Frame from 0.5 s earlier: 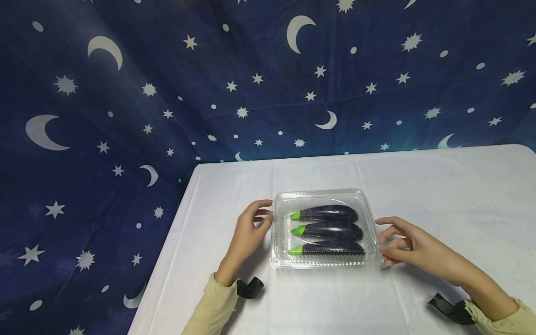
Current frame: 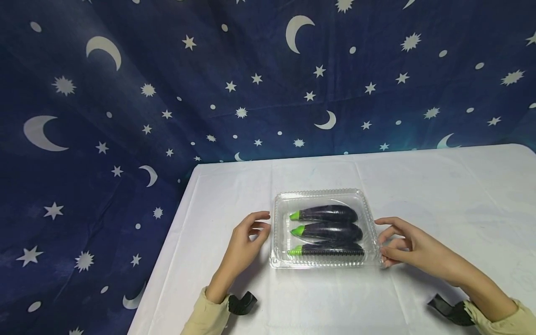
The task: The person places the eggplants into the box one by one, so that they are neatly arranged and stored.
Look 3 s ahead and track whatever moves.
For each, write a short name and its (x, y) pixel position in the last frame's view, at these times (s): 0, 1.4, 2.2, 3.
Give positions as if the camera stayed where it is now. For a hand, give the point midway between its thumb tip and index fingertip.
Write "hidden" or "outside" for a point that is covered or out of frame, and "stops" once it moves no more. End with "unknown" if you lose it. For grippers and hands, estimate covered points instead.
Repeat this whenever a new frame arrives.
left hand: (271, 221) (277, 247) (276, 247) unknown

